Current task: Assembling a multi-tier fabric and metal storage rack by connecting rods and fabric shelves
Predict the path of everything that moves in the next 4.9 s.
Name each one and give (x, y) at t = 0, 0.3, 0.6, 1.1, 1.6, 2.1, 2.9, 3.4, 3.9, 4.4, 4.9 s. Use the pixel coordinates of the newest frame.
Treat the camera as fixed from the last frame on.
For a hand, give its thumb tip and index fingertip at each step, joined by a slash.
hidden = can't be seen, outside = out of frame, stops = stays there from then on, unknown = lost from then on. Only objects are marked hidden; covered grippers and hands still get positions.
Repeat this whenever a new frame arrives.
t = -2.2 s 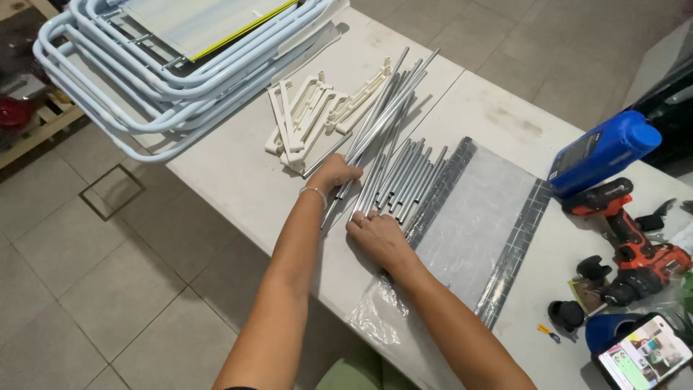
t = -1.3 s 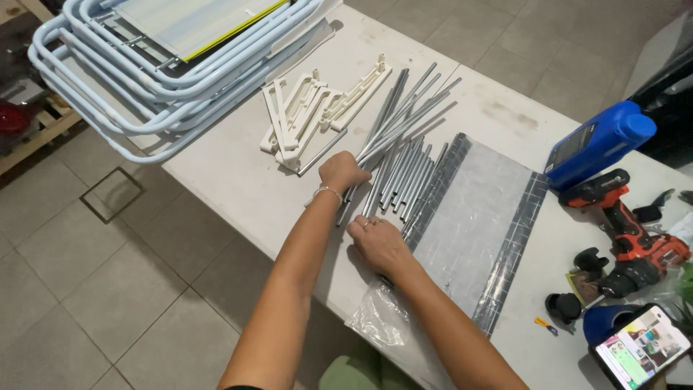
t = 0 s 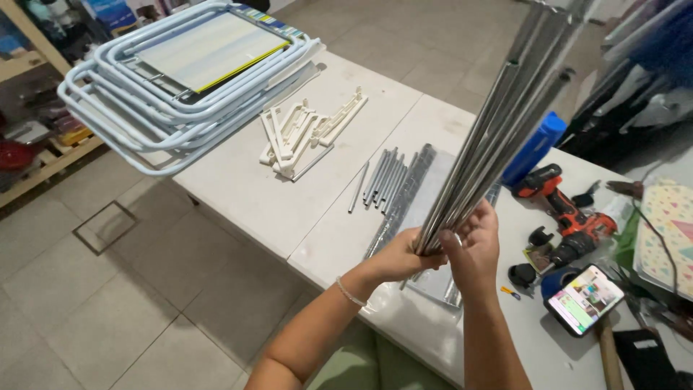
bundle of long metal rods: (487, 141) (494, 177) (482, 222) (528, 238) (378, 214) (389, 322) outside (327, 369) (395, 290) (437, 243) (458, 225)
clear plastic bag with fabric shelves: (428, 233) (428, 233) (428, 233) (428, 233) (428, 233) (431, 229) (428, 225) (429, 234) (426, 239) (433, 238) (442, 230)
left hand: (446, 261)/(446, 250) (466, 285)/(466, 276) (466, 286)/(470, 279) (452, 298)/(449, 290) (355, 338)/(349, 334) outside outside outside (364, 360)/(369, 348) (423, 293)/(408, 272) (422, 260)/(429, 238)
right hand: (435, 230)/(468, 196) (433, 231)/(444, 223) (440, 240)/(454, 235) (465, 253)/(471, 241) (411, 336)/(420, 317) (420, 321)/(421, 319) (417, 294)/(417, 291) (402, 304)/(405, 299) (386, 324)/(387, 314) (405, 320)/(405, 309) (411, 318)/(414, 311)

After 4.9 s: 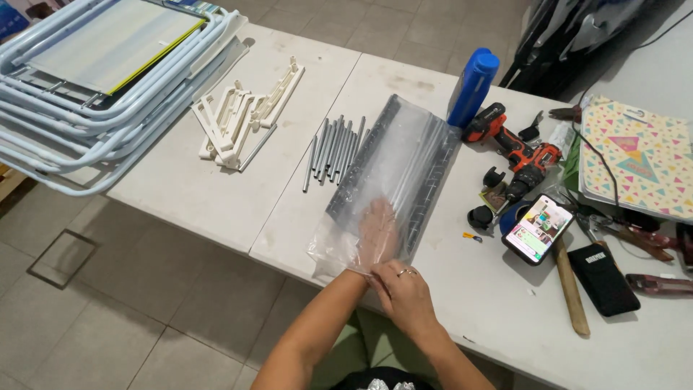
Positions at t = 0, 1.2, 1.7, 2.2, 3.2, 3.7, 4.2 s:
left hand: (381, 220)/(384, 197) (386, 219)/(391, 192) (404, 217)/(408, 193) (411, 232)/(410, 199) (388, 268)/(410, 226) (391, 253)/(414, 238) (357, 225)/(345, 233)
right hand: (371, 278)/(374, 271) (367, 272)/(368, 268) (368, 273)/(367, 269) (369, 272)/(365, 268) (363, 277)/(363, 275) (364, 277)/(361, 274) (412, 288)/(420, 273)

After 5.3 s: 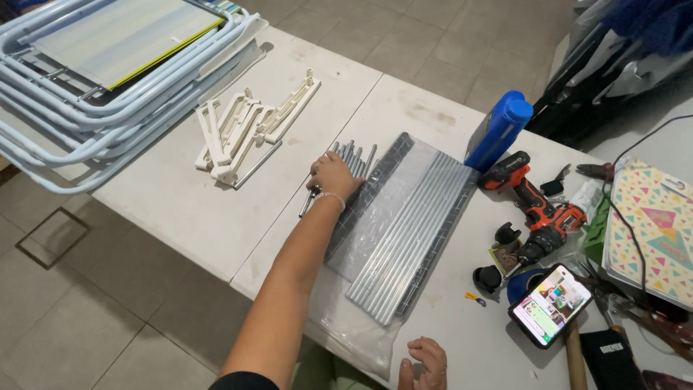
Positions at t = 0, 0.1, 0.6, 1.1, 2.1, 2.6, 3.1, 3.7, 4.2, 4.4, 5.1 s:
bundle of short metal rods: (338, 169) (337, 169) (331, 174) (322, 182) (296, 214) (260, 173) (301, 206) (285, 231) (278, 388) outside (352, 238)
left hand: (367, 180)/(325, 152) (366, 181)/(324, 153) (347, 181)/(323, 159) (327, 181)/(326, 168) (311, 216)/(301, 209) (258, 171)/(261, 165) (308, 224)/(300, 220) (304, 252)/(295, 246) outside outside (364, 266)/(346, 243)
right hand: (408, 357)/(412, 351) (407, 356)/(412, 349) (407, 357)/(410, 350) (407, 357)/(411, 350) (270, 258)/(283, 210) (302, 315)/(308, 285) (310, 301)/(320, 259) (310, 287)/(326, 245) (340, 330)/(345, 324) (339, 314)/(347, 312) (326, 322)/(333, 314)

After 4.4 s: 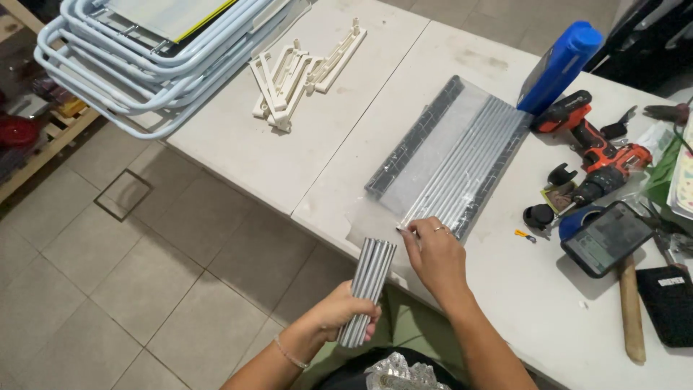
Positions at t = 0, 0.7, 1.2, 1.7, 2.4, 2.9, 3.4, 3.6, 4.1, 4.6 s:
bundle of short metal rods: (366, 292) (407, 173) (432, 132) (441, 111) (444, 107) (448, 110) stops
clear plastic bag with fabric shelves: (442, 170) (446, 169) (436, 162) (440, 140) (438, 142) (438, 161) (442, 176) stops
left hand: (379, 312)/(374, 301) (421, 200)/(402, 180) (427, 141)/(428, 118) (449, 110)/(445, 86) (473, 122)/(450, 96) (470, 145)/(434, 127) (477, 167)/(442, 139) (479, 162)/(447, 141) (480, 158)/(447, 140) (417, 281)/(421, 277)
right hand: (404, 232)/(410, 232) (393, 237)/(399, 231) (381, 233)/(386, 234) (403, 211)/(398, 215) (404, 216)/(400, 225) (442, 248)/(446, 261) (451, 282)/(449, 289) (448, 276)/(448, 281) (447, 275)/(444, 279) (420, 274)/(438, 276)

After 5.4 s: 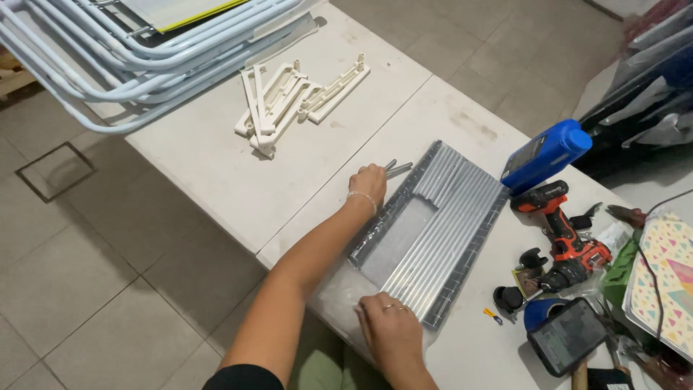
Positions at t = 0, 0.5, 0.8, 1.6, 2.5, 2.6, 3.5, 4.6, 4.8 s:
pair of short metal rods: (388, 173) (362, 300) (357, 303) hidden hidden hidden hidden hidden hidden
clear plastic bag with fabric shelves: (422, 238) (428, 232) (428, 233) (439, 242) (422, 221) stops
left hand: (376, 178)/(378, 174) (328, 330)/(342, 300) (334, 345)/(346, 308) (406, 246)/(410, 230) (434, 208)/(457, 214) (452, 230)/(437, 204) (461, 201)/(441, 168) (296, 190)/(294, 188) (295, 121)/(249, 89)
right hand: (363, 305)/(368, 305) (384, 269)/(390, 267) (380, 270)/(385, 266) (365, 295)/(373, 298) (409, 329)/(400, 334) (409, 331)/(395, 334) (414, 331)/(403, 331) unknown

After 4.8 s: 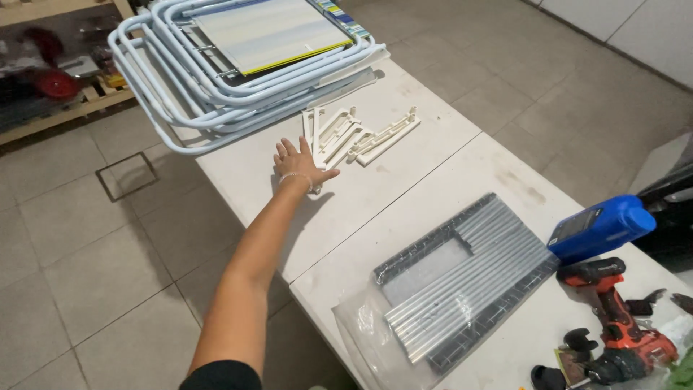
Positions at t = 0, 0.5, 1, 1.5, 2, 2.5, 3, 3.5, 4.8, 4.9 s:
bunch of white plastic brackets: (323, 143) (322, 170) (308, 219) (308, 227) (288, 243) outside outside outside outside outside
white plastic bracket: hidden (340, 169) (331, 232) (331, 239) stops
white plastic bracket: hidden (350, 171) (348, 251) stops
left hand: (339, 174)/(301, 140) (338, 198)/(319, 185) (324, 226)/(300, 223) (315, 244)/(295, 222) (304, 265)/(291, 246) outside outside outside outside outside

